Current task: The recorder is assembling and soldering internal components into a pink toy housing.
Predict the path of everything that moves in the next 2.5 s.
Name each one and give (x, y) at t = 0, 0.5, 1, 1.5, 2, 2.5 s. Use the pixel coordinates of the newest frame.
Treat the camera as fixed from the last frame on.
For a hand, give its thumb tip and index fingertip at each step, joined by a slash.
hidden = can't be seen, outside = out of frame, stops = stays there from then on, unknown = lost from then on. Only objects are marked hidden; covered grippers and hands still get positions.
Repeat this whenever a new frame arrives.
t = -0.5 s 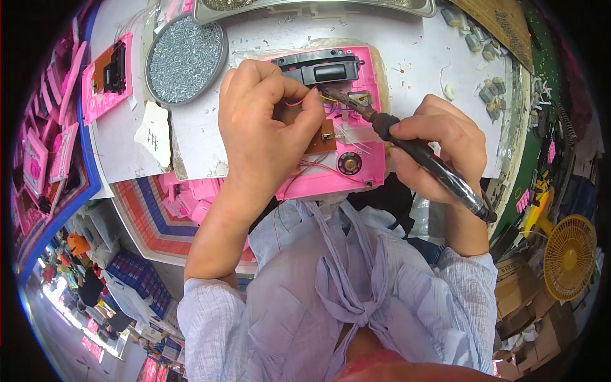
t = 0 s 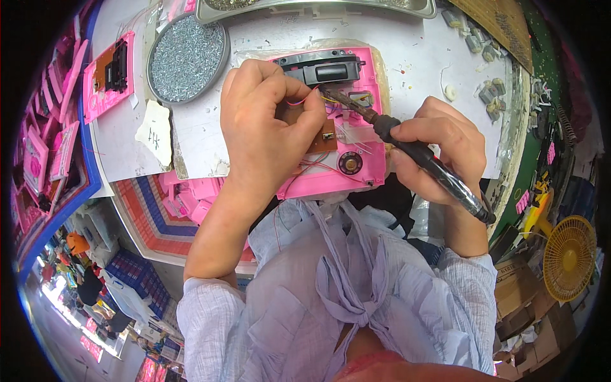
black soldering iron: (416, 150) (415, 152) (415, 156) (414, 158) (408, 159) (402, 164)
right hand: (397, 146)/(400, 130) (394, 145)/(398, 130) (392, 147)/(398, 135) (390, 151)/(399, 137) (386, 148)/(393, 138) (381, 151)/(385, 143)

